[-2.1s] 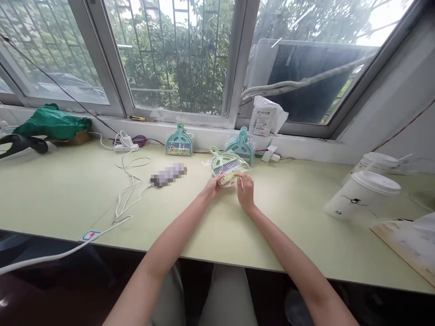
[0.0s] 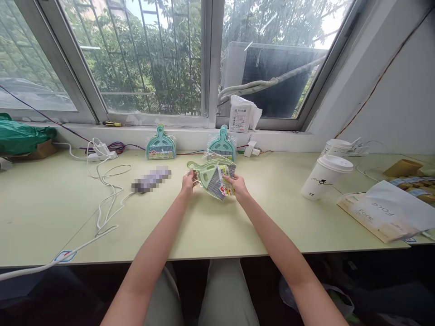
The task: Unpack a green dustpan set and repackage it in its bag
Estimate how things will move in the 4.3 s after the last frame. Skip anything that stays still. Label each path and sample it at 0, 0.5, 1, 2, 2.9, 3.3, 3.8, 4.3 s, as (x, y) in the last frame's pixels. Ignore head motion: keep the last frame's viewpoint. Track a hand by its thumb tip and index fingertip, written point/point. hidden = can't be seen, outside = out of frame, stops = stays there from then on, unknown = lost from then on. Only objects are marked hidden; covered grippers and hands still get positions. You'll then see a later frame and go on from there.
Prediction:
light green dustpan: (213, 177) (212, 188) (230, 173) (204, 177) (210, 177) (205, 188) (204, 188) (233, 193)
green hand brush with gray bristles: (213, 177) (212, 186) (230, 172) (205, 177) (227, 188) (237, 193) (241, 194) (231, 191)
colorful paper label strip: (225, 179) (223, 184) (238, 174) (270, 176) (266, 185) stops
clear plastic bag: (210, 178) (201, 187) (185, 184) (152, 179) stops
right hand: (223, 175)/(226, 173) (220, 180)/(222, 171) (236, 172)/(240, 171) (263, 169)/(256, 169) unknown

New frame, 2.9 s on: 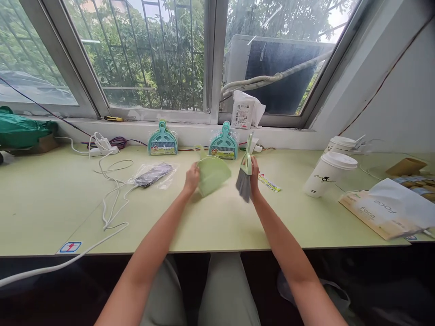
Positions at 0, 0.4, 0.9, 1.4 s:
light green dustpan: (212, 174) (207, 185) (206, 185) (235, 190)
green hand brush with gray bristles: (229, 185) (239, 190) (242, 191) (233, 188)
left hand: (201, 167)/(203, 164) (196, 176)/(196, 178) (194, 175)/(193, 178) (220, 185)/(220, 189)

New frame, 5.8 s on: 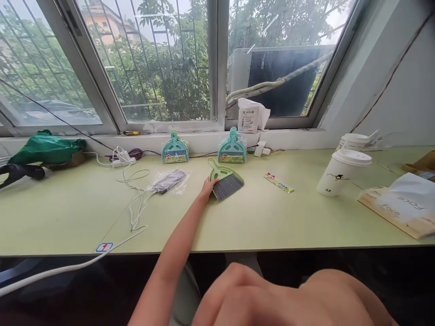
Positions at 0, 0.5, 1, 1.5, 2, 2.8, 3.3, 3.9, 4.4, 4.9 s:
light green dustpan: (225, 181) (226, 181) (216, 175) (219, 177) (223, 176) (229, 176) (234, 174) (235, 175) (231, 182) (230, 183)
green hand brush with gray bristles: (226, 181) (227, 181) (217, 175) (220, 176) (224, 175) (228, 173) (233, 172) (234, 173) (230, 181) (229, 181)
colorful paper label strip: (279, 183) (279, 183) (273, 180) (249, 181) (251, 174) (233, 179) (238, 175) (240, 176) (238, 182) (237, 182)
clear plastic bag: (170, 181) (170, 181) (170, 181) (170, 181) (170, 181) (170, 181) (170, 181) (199, 181) (196, 178) (203, 173)
left hand: (219, 178)/(218, 176) (219, 179)/(218, 177) (212, 175)/(208, 173) (214, 175)/(210, 172) (220, 178)/(213, 174) (228, 183)/(221, 174) (222, 175)/(221, 171) (213, 180)/(215, 180) (200, 184)/(204, 179) unknown

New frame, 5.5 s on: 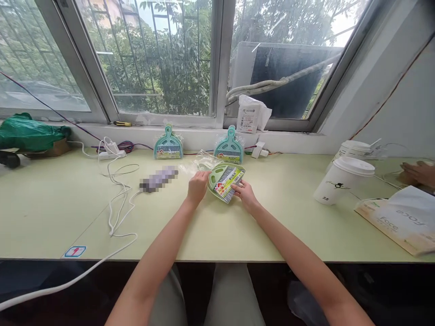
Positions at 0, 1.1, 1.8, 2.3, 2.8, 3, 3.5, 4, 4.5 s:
light green dustpan: (224, 181) (229, 170) (231, 167) (230, 168) (233, 165) (232, 167) (216, 169) (221, 175) (225, 174)
green hand brush with gray bristles: (223, 179) (228, 168) (230, 165) (229, 166) (231, 163) (231, 165) (215, 167) (220, 173) (224, 173)
colorful paper label strip: (230, 183) (233, 177) (236, 174) (235, 174) (237, 171) (235, 173) (218, 173) (223, 181) (226, 180)
clear plastic bag: (206, 168) (225, 162) (228, 161) (228, 163) (234, 166) (233, 167) (217, 171) (222, 177) (226, 177)
left hand: (207, 178)/(211, 173) (225, 177)/(227, 171) (230, 179)/(230, 174) (231, 180)/(231, 175) (230, 178)/(233, 175) (228, 178)/(227, 173) (210, 176)/(211, 173) (214, 181)/(217, 179) (220, 186)/(221, 182)
right hand: (231, 184)/(233, 180) (235, 178)/(238, 175) (236, 176)/(242, 172) (237, 176)/(241, 172) (238, 176)/(243, 171) (237, 177)/(241, 173) (241, 184)/(234, 175) (238, 179)/(237, 180) (241, 178)/(240, 175)

